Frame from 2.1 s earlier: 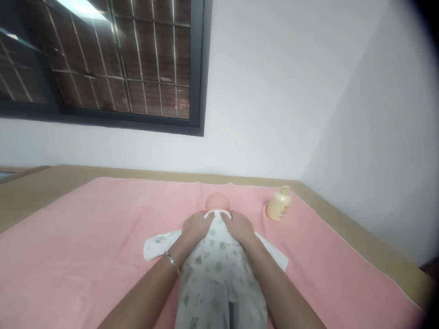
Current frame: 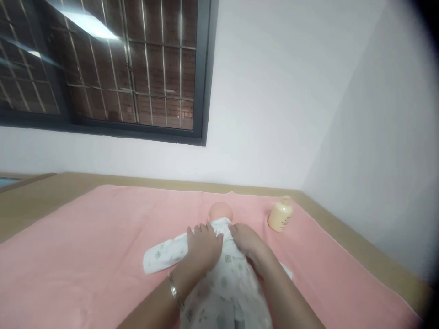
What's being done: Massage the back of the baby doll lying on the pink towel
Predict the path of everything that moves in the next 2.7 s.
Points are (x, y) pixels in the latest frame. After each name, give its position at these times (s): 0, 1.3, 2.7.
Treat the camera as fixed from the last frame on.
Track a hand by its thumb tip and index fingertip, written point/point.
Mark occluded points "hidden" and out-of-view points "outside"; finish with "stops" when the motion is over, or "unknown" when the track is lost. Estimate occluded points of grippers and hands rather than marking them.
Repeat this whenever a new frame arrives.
left hand: (219, 233)/(210, 231) (220, 236)/(212, 235) (216, 222)/(211, 230)
right hand: (230, 224)/(230, 237) (226, 224)/(227, 237) (228, 222)/(231, 228)

